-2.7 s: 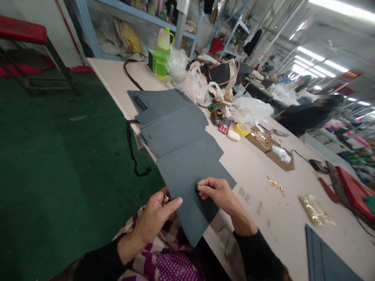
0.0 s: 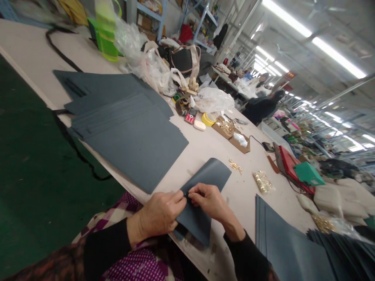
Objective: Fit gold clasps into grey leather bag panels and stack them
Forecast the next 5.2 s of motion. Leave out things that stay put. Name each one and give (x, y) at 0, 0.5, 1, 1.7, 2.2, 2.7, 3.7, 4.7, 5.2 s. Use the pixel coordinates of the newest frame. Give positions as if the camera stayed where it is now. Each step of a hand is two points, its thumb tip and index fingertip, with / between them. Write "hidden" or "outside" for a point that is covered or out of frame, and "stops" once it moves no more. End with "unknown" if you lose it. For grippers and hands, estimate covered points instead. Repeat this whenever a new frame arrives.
grey leather panel: (204, 199) (199, 198) (203, 199) (245, 228) (287, 256) (277, 247) (279, 250) stops
small gold clasp: (187, 195) hidden hidden (217, 213) (298, 274) (290, 264) (292, 268) stops
handful of gold clasp parts: hidden hidden hidden (193, 232) (194, 222) (195, 212) (179, 210) (167, 203) (161, 199)
left hand: (171, 216)/(181, 208) (166, 217)/(183, 208) (167, 211)/(186, 203) (202, 240)/(205, 227) unknown
right hand: (190, 195)/(188, 199) (186, 196)/(183, 197) (184, 195)/(188, 195) (247, 217)/(254, 198) outside outside/(312, 275) (184, 215)/(176, 208) (168, 208)/(167, 197) (165, 200)/(161, 192)

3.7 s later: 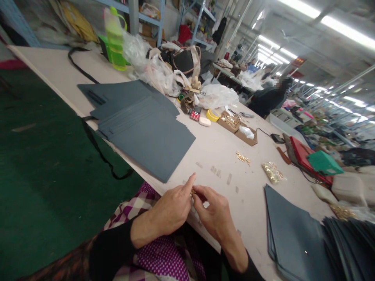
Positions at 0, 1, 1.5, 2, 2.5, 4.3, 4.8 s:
grey leather panel: (155, 142) (155, 142) (155, 142) (155, 142) (167, 178) (195, 190) (209, 190)
handful of gold clasp parts: (192, 194) (182, 187) (176, 184) (135, 185) (126, 193) (175, 193) hidden
left hand: (188, 197)/(196, 175) (177, 193)/(183, 168) (172, 189)/(178, 165) (144, 183)/(148, 168) (141, 184)/(147, 180) (196, 185)/(198, 184) (183, 199)/(204, 189)
right hand: (197, 197)/(189, 191) (183, 191)/(181, 183) (179, 185)/(175, 179) (162, 159)/(160, 159) (166, 183)/(164, 185) (196, 182)/(198, 185) (245, 170)/(242, 169)

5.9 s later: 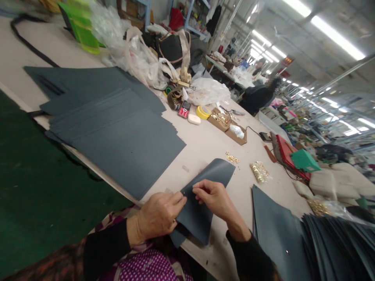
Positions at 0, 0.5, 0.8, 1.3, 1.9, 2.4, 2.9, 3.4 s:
grey leather panel: (202, 203) (199, 200) (199, 199) (205, 198) (215, 205) (301, 241) stops
small gold clasp: (192, 190) (185, 194) (186, 194) (186, 196) (188, 197) outside stops
handful of gold clasp parts: hidden hidden hidden hidden hidden (193, 233) (148, 219) (102, 206)
left hand: (172, 216)/(185, 204) (177, 217)/(184, 206) (172, 215)/(184, 205) (174, 207)/(188, 201) (179, 217)/(198, 213) (205, 237)/(207, 229) (176, 228)/(192, 223) (117, 203)/(128, 196)
right hand: (197, 189)/(195, 191) (186, 194)/(184, 198) (187, 194)/(183, 197) (184, 194)/(187, 196) (221, 203)/(230, 187) (341, 268)/(347, 258) (185, 232)/(179, 228) (146, 179)/(143, 179)

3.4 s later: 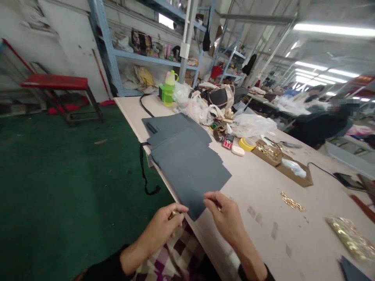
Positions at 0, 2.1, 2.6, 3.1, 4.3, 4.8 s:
grey leather panel: (193, 176) hidden hidden (246, 231) (254, 209) (250, 235)
right hand: (206, 200)/(202, 199) (300, 212)/(294, 210) unknown

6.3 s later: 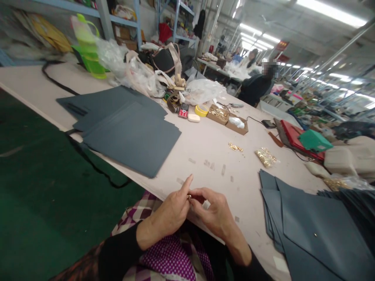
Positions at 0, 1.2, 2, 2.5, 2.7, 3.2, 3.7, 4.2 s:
grey leather panel: (138, 142) (138, 144) (153, 183) (173, 181) (200, 177) (207, 179) (207, 177) (206, 182)
handful of gold clasp parts: (189, 197) (115, 192) hidden hidden hidden hidden hidden hidden
left hand: (186, 200)/(191, 176) (128, 181)/(130, 177) (144, 188)/(153, 184) (160, 184)/(166, 180) (173, 189)/(189, 175) (174, 194)/(193, 179) (173, 196)/(192, 180) (180, 197)/(191, 187)
right hand: (194, 201)/(187, 197) (151, 152)/(148, 156) (157, 182)/(158, 185) (169, 176)/(174, 176) (193, 170)/(195, 176) (238, 152)/(236, 152) (238, 148)/(236, 149) (195, 175)/(194, 178)

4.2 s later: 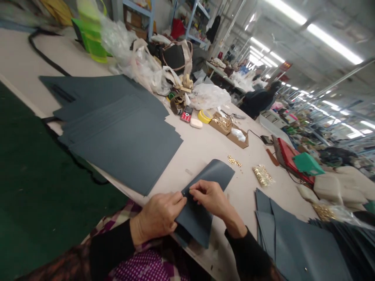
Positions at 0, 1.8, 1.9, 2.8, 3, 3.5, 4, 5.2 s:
grey leather panel: (204, 203) (239, 226) (262, 238) (307, 261) (304, 258) (304, 249) (286, 233) (301, 246)
small gold clasp: (189, 191) (222, 217) (244, 226) (308, 266) (304, 262) (305, 250) (289, 238) (309, 254)
right hand: (192, 191)/(191, 194) (260, 219)/(270, 199) (286, 229)/(297, 208) outside outside outside (310, 255)/(313, 248) outside

